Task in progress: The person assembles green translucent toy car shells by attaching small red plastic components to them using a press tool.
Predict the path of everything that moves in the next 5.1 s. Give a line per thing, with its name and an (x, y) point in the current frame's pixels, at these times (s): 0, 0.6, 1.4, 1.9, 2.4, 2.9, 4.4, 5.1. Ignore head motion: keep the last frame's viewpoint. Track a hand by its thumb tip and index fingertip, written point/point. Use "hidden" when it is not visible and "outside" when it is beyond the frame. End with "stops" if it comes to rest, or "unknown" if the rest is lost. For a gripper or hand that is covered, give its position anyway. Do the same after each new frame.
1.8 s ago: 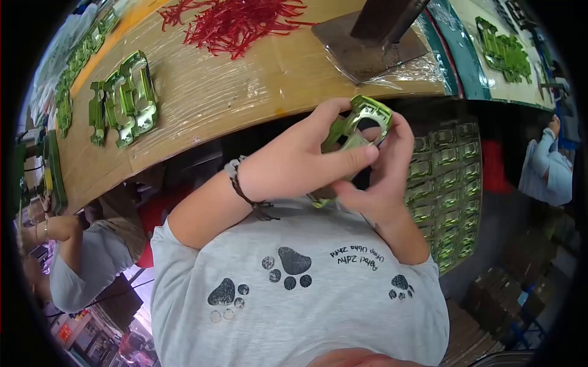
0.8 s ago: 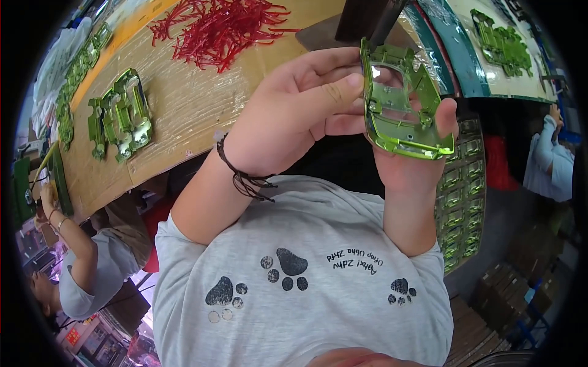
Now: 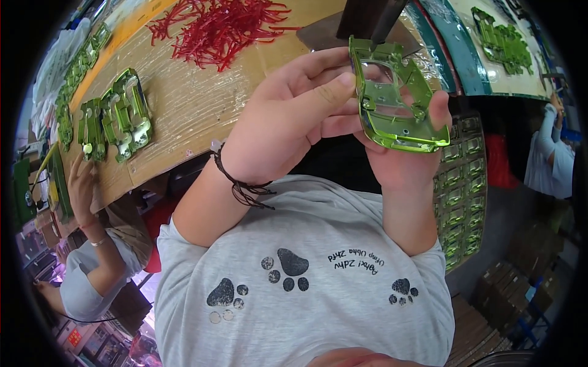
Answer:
green toy car shell: (395, 97) (386, 98) (394, 126) (491, 74) (470, 27) (472, 31) hidden hidden
green toy car shell: (134, 108) (134, 108) (134, 108) (134, 108) (134, 108) (134, 108) (149, 105) (242, 178)
green toy car shell: (114, 123) (114, 123) (114, 123) (114, 123) (114, 123) (114, 123) (119, 126) (126, 128)
left hand: (346, 77)/(360, 56) (321, 77)/(332, 50) (338, 119)/(345, 91) (118, 161)/(117, 145) (123, 155)/(115, 141) (139, 130)/(131, 110) (165, 124)/(138, 101) (251, 187)/(232, 147)
right hand: (459, 93)/(391, 71) (444, 82)/(365, 59) (448, 114)/(379, 82) (501, 81)/(490, 75) (472, 35)/(487, 40) (476, 35)/(479, 43) (242, 52)/(245, 47) (267, 158)/(243, 151)

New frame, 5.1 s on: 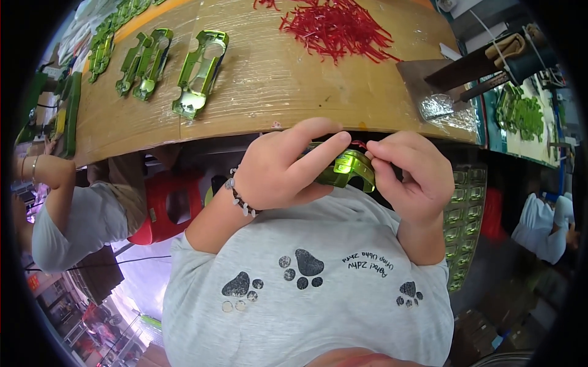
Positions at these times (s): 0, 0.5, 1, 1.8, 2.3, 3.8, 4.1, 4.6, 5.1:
green toy car shell: (342, 167) (354, 179) (359, 190) (356, 192) (368, 186) (468, 146) (465, 132) (464, 138) (452, 142)
small red plastic strip: (358, 144) (372, 164) hidden hidden hidden hidden hidden hidden hidden
left hand: (324, 180)/(350, 136) (332, 185)/(357, 151) (330, 198)/(360, 166) (343, 218)/(369, 160) (352, 224)/(381, 158) (442, 131)/(448, 101) (436, 123)/(438, 95) (432, 125)/(431, 90) (423, 136)/(429, 109)
right hand: (373, 157)/(372, 144) (387, 175)/(386, 164) (394, 167)/(394, 154) (388, 186)/(395, 182) (400, 202)/(394, 172) (493, 165)/(460, 115) (487, 146)/(450, 105) (491, 154)/(446, 101) (469, 156)/(443, 112)

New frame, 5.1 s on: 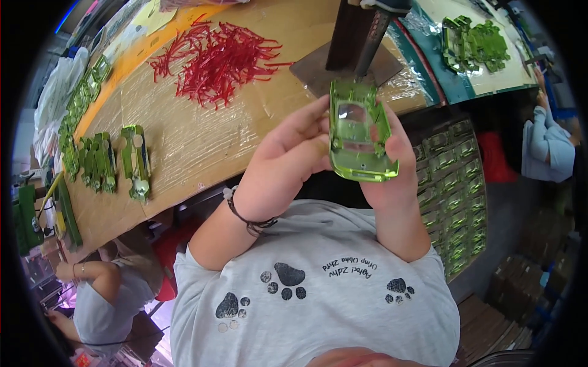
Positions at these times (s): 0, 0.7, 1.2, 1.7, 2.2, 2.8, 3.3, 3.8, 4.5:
green toy car shell: (360, 131) (449, 66) (445, 53) (460, 65) (454, 58) hidden hidden hidden hidden
green toy car shell: (136, 162) (136, 162) (136, 162) (136, 162) (136, 162) (136, 162) (136, 162) (136, 162) (141, 149)
left hand: (326, 140)/(334, 101) (125, 185)/(115, 171) (132, 182)/(124, 170) (133, 181)/(128, 170) (135, 181)/(130, 168) (136, 185)/(132, 174) (139, 179)/(135, 167) (140, 177)/(136, 166) (154, 159)/(124, 143)
right hand: (390, 137)/(358, 93) (463, 63)/(472, 51) (454, 45)/(459, 42) (458, 56)/(464, 49) (458, 48)/(465, 46) (406, 1)/(420, 12) outside/(433, 2) (401, 15)/(422, 21) (404, 214)/(417, 200)

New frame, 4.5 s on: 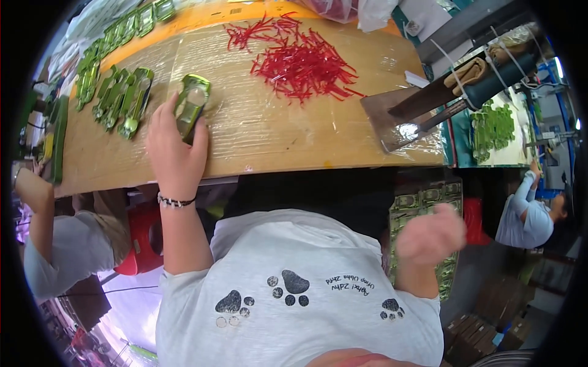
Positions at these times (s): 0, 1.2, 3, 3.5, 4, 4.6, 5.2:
green toy car shell: (190, 106) (281, 205) (322, 215) (351, 202) (402, 173) (419, 166) (407, 163)
small red plastic strip: hidden (325, 109) (340, 201) hidden hidden hidden hidden
left hand: (199, 123)/(178, 91) (288, 236)/(293, 184) (309, 226)/(330, 188) (360, 231)/(359, 176) (384, 151)/(392, 139) (405, 145)/(406, 133) (392, 140)/(385, 122)
right hand: (421, 237)/(436, 226) (312, 109)/(320, 111) (343, 214)/(341, 198) (326, 240)/(376, 184) (428, 188)/(409, 142) (460, 173)/(418, 144) (452, 174)/(402, 130)

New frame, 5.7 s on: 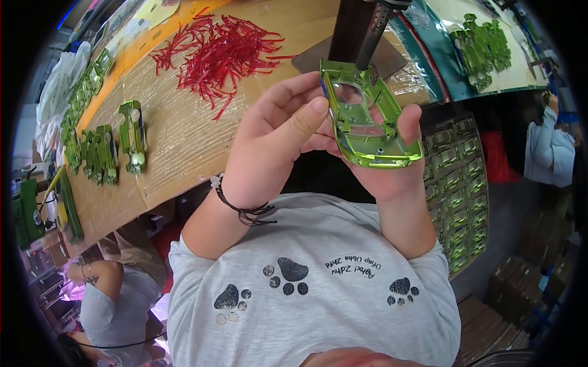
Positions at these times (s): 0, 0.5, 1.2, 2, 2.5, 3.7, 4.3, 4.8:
green toy car shell: (366, 115) (424, 102) (452, 52) (475, 40) hidden hidden hidden hidden
green toy car shell: (132, 137) (132, 137) (138, 129) (135, 130) (121, 188) (252, 187) (270, 189) (274, 189)
small red plastic strip: hidden hidden hidden hidden hidden (249, 108) (263, 172) (266, 171)
left hand: (318, 102)/(321, 79) (196, 160)/(199, 128) (148, 152)/(133, 136) (142, 152)/(129, 136) (124, 204)/(115, 155) (270, 212)/(235, 156) (273, 209)/(252, 166) (274, 208)/(252, 178)
right hand: (416, 105)/(342, 80) (435, 110)/(443, 86) (464, 61)/(470, 64) (487, 47)/(490, 51) (388, 186)/(388, 187) (259, 117)/(256, 107) (281, 174)/(261, 168) (292, 174)/(265, 167)

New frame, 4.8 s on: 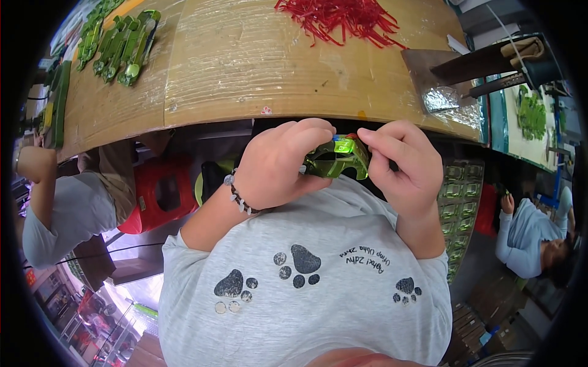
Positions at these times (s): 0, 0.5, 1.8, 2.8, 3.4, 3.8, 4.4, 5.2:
green toy car shell: (336, 158) (336, 157) (469, 145) (456, 134) (521, 117) hidden hidden hidden
green toy car shell: hidden hidden hidden hidden (190, 28) (180, 39) (241, 140) (365, 164)
left hand: (324, 178)/(330, 137) (323, 177)/(344, 130) (465, 112)/(452, 98) (404, 102)/(401, 82) (196, 50)/(169, 26) (195, 89)/(190, 39) (259, 216)/(266, 95) (344, 177)/(373, 133)
right hand: (371, 151)/(363, 133) (362, 162)/(356, 144) (503, 169)/(463, 110) (482, 150)/(468, 120) (519, 128)/(525, 127) (437, 159)/(438, 160) (316, 38)/(326, 38) (403, 165)/(409, 149)

